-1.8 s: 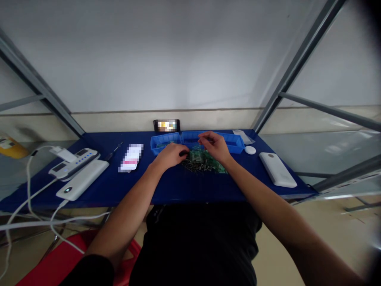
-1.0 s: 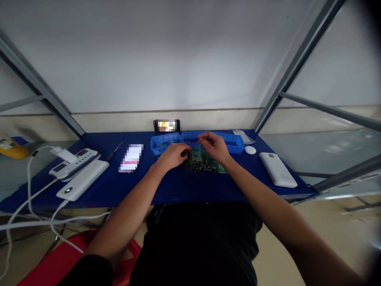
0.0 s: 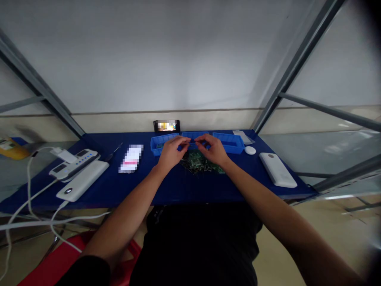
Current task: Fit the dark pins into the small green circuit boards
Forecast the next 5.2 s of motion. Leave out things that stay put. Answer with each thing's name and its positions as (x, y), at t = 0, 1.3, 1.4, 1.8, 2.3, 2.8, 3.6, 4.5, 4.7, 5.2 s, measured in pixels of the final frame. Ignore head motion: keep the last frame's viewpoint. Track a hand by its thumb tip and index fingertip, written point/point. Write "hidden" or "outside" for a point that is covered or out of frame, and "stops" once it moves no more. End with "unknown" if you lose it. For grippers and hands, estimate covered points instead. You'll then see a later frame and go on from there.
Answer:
left hand: (188, 145)/(191, 141) (189, 141)/(187, 135) (187, 140)/(187, 137) (192, 147)/(194, 144) (193, 146)/(192, 135) (193, 147)/(193, 138) (198, 157)/(198, 151) (193, 151)/(198, 148) (193, 146)/(197, 143) (191, 142)/(189, 134)
right hand: (197, 144)/(195, 141) (197, 143)/(197, 135) (197, 143)/(197, 136) (197, 144)/(194, 143) (197, 145)/(197, 138) (198, 141)/(203, 135) (205, 140)/(200, 139) (203, 142)/(198, 141) (202, 140)/(197, 138) (194, 147)/(196, 140)

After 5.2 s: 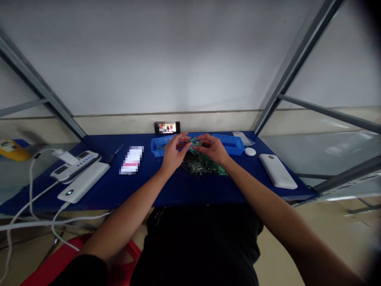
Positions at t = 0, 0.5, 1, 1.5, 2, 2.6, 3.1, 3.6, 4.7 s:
left hand: (191, 143)/(189, 135) (194, 148)/(190, 138) (196, 149)/(192, 140) (194, 147)/(188, 135) (195, 148)/(192, 139) (192, 144)/(190, 137) (189, 144)/(191, 141) (193, 146)/(196, 146) (190, 145)/(192, 140)
right hand: (194, 148)/(196, 141) (195, 148)/(195, 140) (197, 147)/(199, 144) (196, 149)/(198, 146) (197, 147)/(198, 140) (196, 146)/(198, 140) (201, 143)/(198, 144) (201, 141)/(198, 143) (197, 144)/(199, 138)

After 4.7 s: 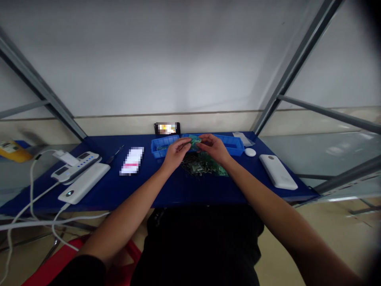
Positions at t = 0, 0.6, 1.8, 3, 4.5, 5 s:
small green circuit board: (195, 141) (184, 137) hidden (169, 146) stops
left hand: (190, 145)/(192, 141) (183, 139)/(180, 131) (183, 143)/(184, 144) (189, 145)/(188, 143) (194, 148)/(197, 143) (191, 147)/(191, 145)
right hand: (198, 145)/(200, 138) (205, 136)/(200, 140) (196, 156)/(190, 157) (198, 144)/(197, 140) (197, 146)/(195, 146) (197, 147)/(194, 146)

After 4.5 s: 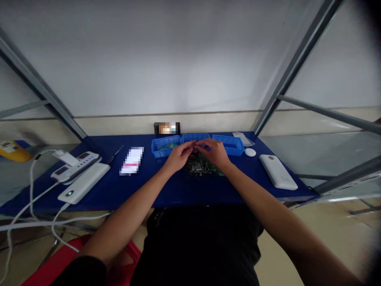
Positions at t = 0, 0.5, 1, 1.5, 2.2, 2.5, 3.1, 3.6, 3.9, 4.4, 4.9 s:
left hand: (194, 148)/(197, 143) (191, 147)/(191, 145) (193, 148)/(191, 143) (191, 145)/(188, 139) (199, 161)/(201, 156) (195, 158)/(199, 156) (194, 159)/(197, 156) (189, 157)/(196, 155) (189, 149)/(193, 146) (194, 150)/(190, 141) (193, 147)/(187, 135)
right hand: (197, 146)/(195, 146) (197, 147)/(194, 146) (196, 150)/(194, 148) (197, 144)/(200, 139) (202, 143)/(201, 142) (202, 144)/(201, 143) (201, 144)/(200, 144) (201, 144)/(200, 144) (199, 146)/(197, 145) (195, 153)/(191, 149) (196, 147)/(197, 147)

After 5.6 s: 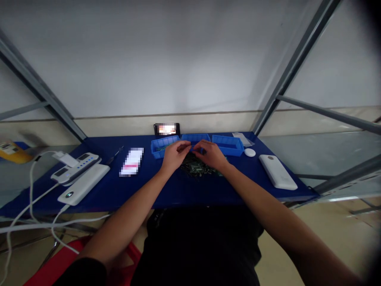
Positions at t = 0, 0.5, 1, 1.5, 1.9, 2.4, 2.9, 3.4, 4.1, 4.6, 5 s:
small dark pin: (192, 149) (193, 148) (194, 143) (193, 146) (194, 146) (194, 148) (199, 142) hidden hidden hidden hidden
right hand: (196, 151)/(194, 151) (197, 150)/(195, 150) (199, 149)/(194, 144) (197, 151)/(192, 149) (199, 148)/(194, 147) (196, 150)/(197, 149) (201, 141)/(202, 141) (197, 152)/(190, 153) (195, 158)/(190, 157) (197, 146)/(199, 141) (196, 151)/(195, 144)

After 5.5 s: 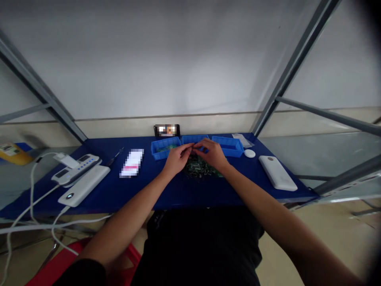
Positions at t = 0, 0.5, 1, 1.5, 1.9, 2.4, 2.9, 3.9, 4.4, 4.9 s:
small green circuit board: hidden hidden hidden hidden hidden hidden hidden (193, 159) (188, 148) (193, 145)
small dark pin: (193, 147) (193, 146) (193, 149) (194, 146) (192, 147) (194, 149) (204, 140) hidden hidden hidden
left hand: (192, 149)/(195, 145) (191, 149)/(189, 148) (193, 150)/(188, 143) (193, 150)/(195, 145) (191, 149)/(189, 148) (193, 150)/(190, 147) (190, 149)/(190, 148) (199, 165)/(199, 158) (193, 152)/(190, 144) (192, 149)/(188, 144)
right hand: (196, 150)/(193, 148) (197, 148)/(194, 146) (196, 153)/(194, 149) (197, 149)/(195, 148) (196, 150)/(193, 148) (196, 152)/(195, 152) (206, 140)/(204, 140) (202, 144)/(200, 144) (194, 151)/(193, 145) (195, 150)/(197, 143)

